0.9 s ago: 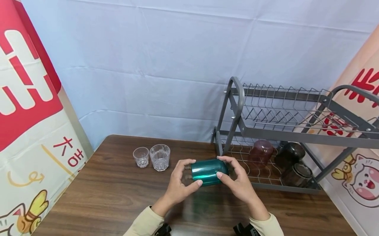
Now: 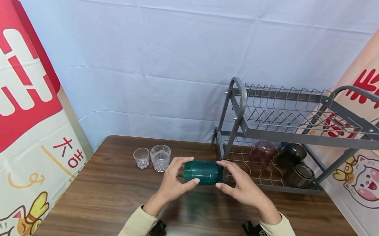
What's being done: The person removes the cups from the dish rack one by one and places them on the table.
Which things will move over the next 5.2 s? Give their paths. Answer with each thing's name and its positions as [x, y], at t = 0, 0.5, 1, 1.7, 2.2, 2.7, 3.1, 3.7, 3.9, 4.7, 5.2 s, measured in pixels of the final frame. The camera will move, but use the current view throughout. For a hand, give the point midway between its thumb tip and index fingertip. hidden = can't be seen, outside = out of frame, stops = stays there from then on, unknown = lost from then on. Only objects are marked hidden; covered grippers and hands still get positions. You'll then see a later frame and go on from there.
teal green glass cup: [203, 172] [195, 173] [191, 170] [185, 164] [185, 163] [184, 161] [184, 162] [185, 161] [185, 160] stops
left hand: [200, 170] [198, 168] [196, 164] [192, 157] [193, 155] [192, 153] [193, 153] [194, 153] [194, 152] stops
right hand: [221, 172] [226, 176] [235, 174] [244, 169] [249, 165] [253, 161] [257, 156] [259, 152] [260, 149] [261, 145] [261, 146]

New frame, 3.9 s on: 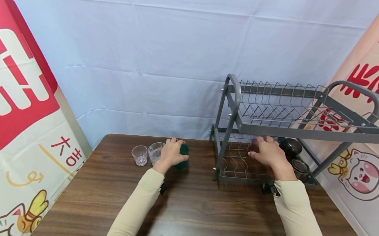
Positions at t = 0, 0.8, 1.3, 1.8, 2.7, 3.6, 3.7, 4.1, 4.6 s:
purple-pink glass cup: [255, 147] [255, 145] [254, 145] [254, 145] [253, 147] [251, 159] [250, 160] [244, 163] [238, 163]
left hand: [191, 149] [190, 147] [191, 147] [191, 147] [196, 151] [198, 163] [198, 164] [198, 166] [203, 168]
right hand: [256, 146] [257, 142] [257, 143] [257, 141] [258, 142] [255, 151] [254, 152] [251, 156] [248, 158]

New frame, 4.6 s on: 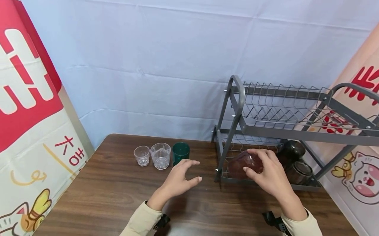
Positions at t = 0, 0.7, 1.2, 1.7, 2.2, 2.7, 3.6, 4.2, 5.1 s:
purple-pink glass cup: [245, 165] [241, 167] [238, 168] [232, 169] [225, 171] [219, 171] [209, 173] [198, 177] [178, 177]
left hand: [205, 170] [206, 168] [207, 169] [210, 171] [211, 173] [211, 173] [204, 172] [197, 174] [182, 173]
right hand: [251, 160] [255, 163] [253, 163] [248, 164] [242, 167] [236, 169] [230, 172] [236, 174] [250, 177]

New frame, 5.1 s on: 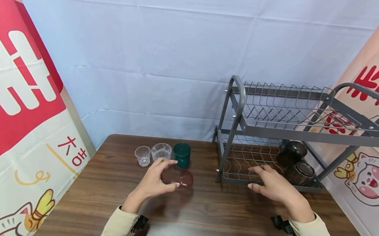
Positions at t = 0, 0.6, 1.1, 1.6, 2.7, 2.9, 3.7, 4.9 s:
purple-pink glass cup: [178, 178] [167, 177] [158, 177] [148, 176] [137, 172] [137, 171] [137, 169] [138, 167]
left hand: [183, 173] [172, 172] [162, 172] [152, 171] [142, 166] [141, 165] [142, 162] [144, 158]
right hand: [251, 178] [264, 173] [276, 171] [281, 169] [293, 165] [294, 165] [297, 165] [299, 165]

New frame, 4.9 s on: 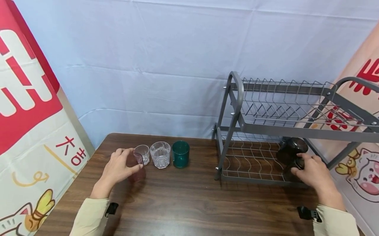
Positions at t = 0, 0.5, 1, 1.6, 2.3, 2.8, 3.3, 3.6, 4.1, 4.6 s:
smoky grey glass cup: [297, 168] [297, 166] [293, 165] [286, 168] [278, 172] [272, 174] [265, 176] [260, 176] [252, 176] [245, 177]
left hand: [142, 157] [143, 158] [147, 162] [152, 166] [159, 169] [164, 171] [168, 172] [171, 173] [178, 175] [187, 178]
right hand: [299, 162] [300, 160] [296, 157] [289, 162] [280, 167] [275, 168] [268, 169] [262, 168] [254, 168] [247, 170]

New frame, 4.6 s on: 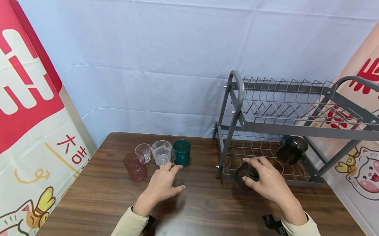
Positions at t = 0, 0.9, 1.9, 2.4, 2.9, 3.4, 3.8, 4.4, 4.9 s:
smoky grey glass cup: [246, 174] [236, 176] [227, 177] [223, 177] [220, 176] [215, 173] [213, 172] [212, 173] [210, 174]
left hand: [188, 176] [197, 176] [204, 178] [210, 180] [212, 177] [210, 173] [210, 171] [209, 173] [208, 173]
right hand: [247, 168] [237, 170] [228, 172] [224, 172] [224, 172] [226, 169] [226, 166] [225, 167] [224, 170]

